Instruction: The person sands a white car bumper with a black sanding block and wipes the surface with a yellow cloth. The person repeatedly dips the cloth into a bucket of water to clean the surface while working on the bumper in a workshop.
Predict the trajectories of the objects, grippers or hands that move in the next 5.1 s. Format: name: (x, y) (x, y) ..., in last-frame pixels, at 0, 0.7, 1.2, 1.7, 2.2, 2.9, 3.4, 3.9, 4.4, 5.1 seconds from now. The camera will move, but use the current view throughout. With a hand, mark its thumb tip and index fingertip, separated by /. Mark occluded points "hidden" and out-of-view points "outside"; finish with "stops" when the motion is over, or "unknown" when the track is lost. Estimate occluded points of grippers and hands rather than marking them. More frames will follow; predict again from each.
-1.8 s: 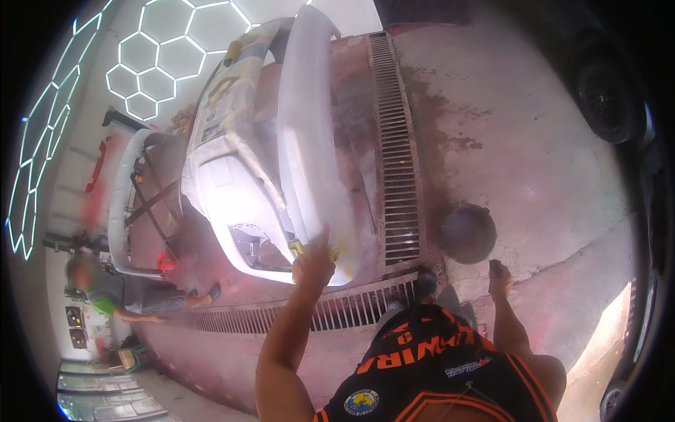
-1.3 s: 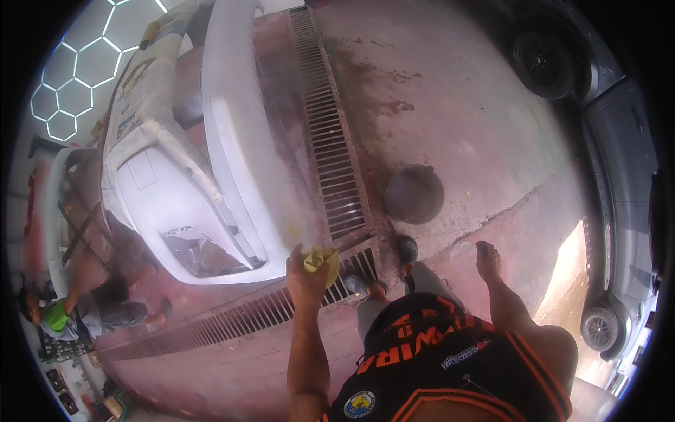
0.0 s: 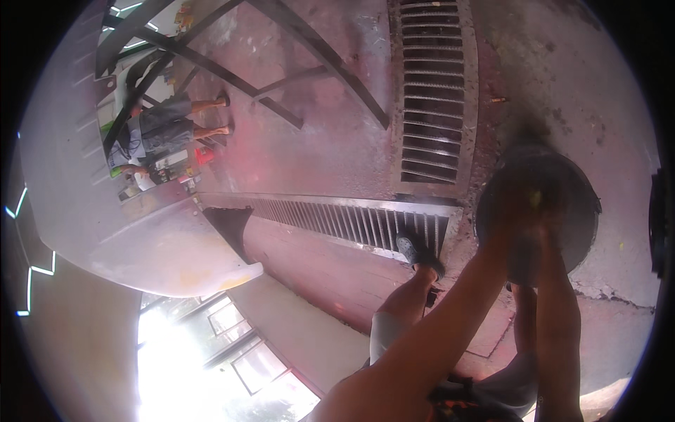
yellow cloth: (534, 198) (551, 318) (67, 294) (50, 259) (55, 255) (108, 307) (137, 294) (149, 292) (212, 326) (240, 341)
black sanding block: hidden hidden hidden (99, 251) (111, 255) (238, 214) (293, 234) (318, 252) (162, 260) (116, 237)
left hand: (539, 215)/(527, 184) (551, 327)/(572, 278) (66, 308)/(57, 273) (43, 267)/(44, 245) (49, 261)/(49, 240) (117, 312)/(82, 269) (142, 295)/(112, 264) (156, 293)/(121, 258) (217, 335)/(193, 298) (242, 344)/(230, 315)
right hand: (543, 208)/(553, 200) (549, 233)/(573, 222) (141, 227)/(134, 195) (117, 256)/(89, 255) (134, 262)/(104, 264) (240, 226)/(233, 203) (290, 247)/(296, 221) (312, 261)/(324, 239) (169, 268)/(153, 248) (129, 252)/(112, 232)

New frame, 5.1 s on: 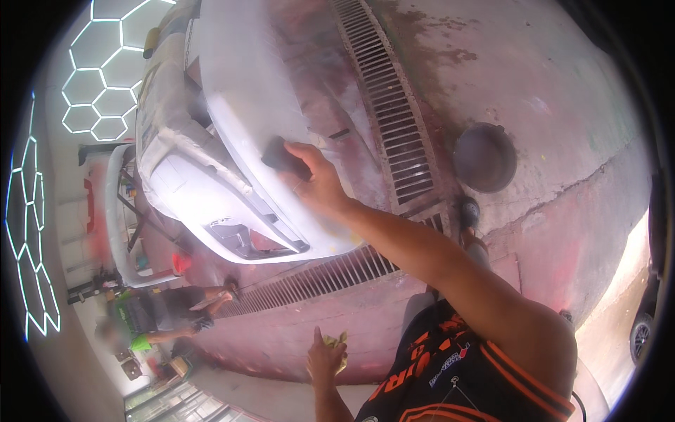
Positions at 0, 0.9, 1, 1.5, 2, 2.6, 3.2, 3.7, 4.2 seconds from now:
yellow cloth: (336, 351) (335, 319) (341, 304) (279, 206) (294, 221) (287, 223) (288, 227) (295, 224) (302, 230)
black sanding block: (286, 159) (453, 180) (476, 176) (488, 174) (483, 171) stops
left hand: (343, 347)/(315, 330) (342, 318)/(313, 298) (346, 308)/(312, 282) (281, 213)/(255, 160) (292, 230)/(267, 178) (277, 222)/(247, 164) (280, 220)/(243, 161) (281, 216)/(251, 169) (293, 228)/(254, 188)
right hand: (285, 183)/(291, 150) (446, 186)/(456, 170) (469, 183)/(480, 168) (487, 181)/(490, 166) (486, 178)/(488, 165) stops

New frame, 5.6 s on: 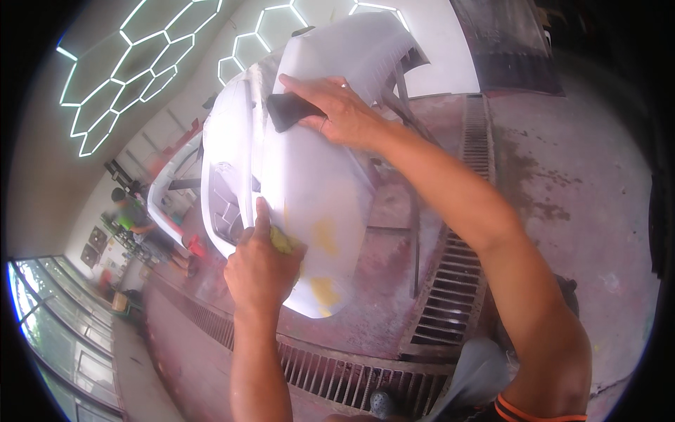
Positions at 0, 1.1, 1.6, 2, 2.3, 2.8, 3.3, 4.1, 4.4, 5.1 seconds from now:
yellow cloth: (283, 243) (284, 239) (285, 241) (283, 244) (286, 240) (383, 215) (529, 325) (531, 334) stops
black sanding block: (292, 110) (346, 79) (318, 95) (285, 130) (416, 126) (549, 322) (545, 345) (546, 331) (539, 333) (538, 332)
left hand: (297, 249)/(259, 202) (301, 249)/(260, 200) (299, 250)/(259, 203) (299, 252)/(258, 205) (302, 251)/(258, 203) (395, 213)/(371, 195) (533, 301)/(525, 304) (456, 200)/(427, 171) (292, 111)/(219, 99) (286, 97)/(213, 98)
right hand: (306, 122)/(289, 78) (343, 93)/(334, 44) (315, 112)/(301, 67) (306, 127)/(285, 84) (419, 144)/(429, 90) (544, 328)/(562, 306) (555, 334)/(572, 324) (532, 350)/(553, 319) (528, 351)/(546, 320) (529, 351)/(547, 320)

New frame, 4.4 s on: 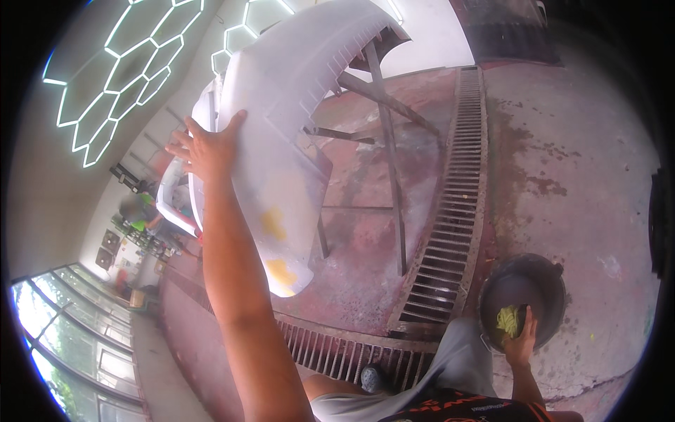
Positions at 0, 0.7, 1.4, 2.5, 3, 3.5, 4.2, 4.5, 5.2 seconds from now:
yellow cloth: (507, 321) (510, 321) (510, 320) (510, 319) (514, 314) (482, 270) (366, 315) (351, 306) (343, 293)
black sanding block: (522, 319) (522, 318) (522, 317) (523, 316) (528, 312) (502, 266) (531, 292) (529, 283) (518, 252)
left hand: (244, 117)/(184, 117) (239, 106)/(183, 114) (253, 106)/(225, 82) (301, 224)/(278, 189) (334, 286)/(319, 253) (412, 287)/(410, 275) (368, 305)/(353, 288) (348, 302)/(331, 279) (335, 296)/(336, 276)
right hand: (510, 337)/(530, 306) (512, 337)/(531, 306) (512, 336)/(531, 305) (512, 334)/(531, 303) (516, 327)/(538, 299) (479, 280)/(505, 254) (532, 295)/(538, 283) (507, 324)/(508, 310) (514, 266)/(522, 243)

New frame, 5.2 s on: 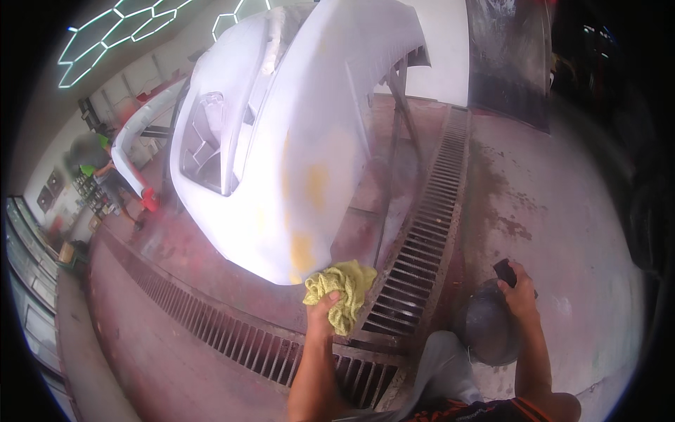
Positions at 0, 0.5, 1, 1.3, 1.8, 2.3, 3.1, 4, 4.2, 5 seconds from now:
black sanding block: (506, 273) (284, 134) (294, 144) (293, 126) (285, 159) (305, 117) (300, 132) (309, 102) (302, 143) (314, 122)
right hand: (502, 285)/(510, 266) (296, 162)/(277, 129) (303, 156)/(286, 125) (303, 154)/(283, 126) (303, 154)/(281, 127) (314, 152)/(294, 126) (315, 154)/(297, 128) (307, 151)/(290, 122) (309, 158)/(296, 132) (309, 161)/(298, 134)

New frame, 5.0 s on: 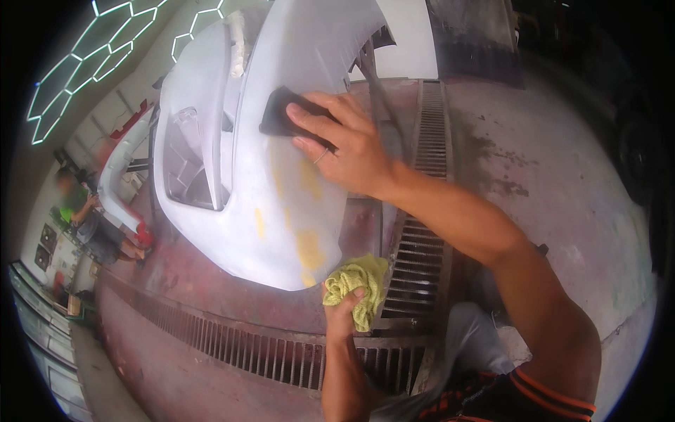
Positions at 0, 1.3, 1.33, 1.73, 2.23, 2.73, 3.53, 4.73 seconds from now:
black sanding block: (294, 116) (299, 110) (280, 113) (301, 108) (290, 103) (300, 106) (308, 140) (246, 142)
right hand: (297, 158)/(280, 131) (301, 142)/(282, 109) (288, 143)/(268, 109) (310, 135)/(288, 102) (300, 133)/(281, 98) (304, 137)/(290, 99) (308, 164)/(297, 129) (260, 167)/(229, 141)

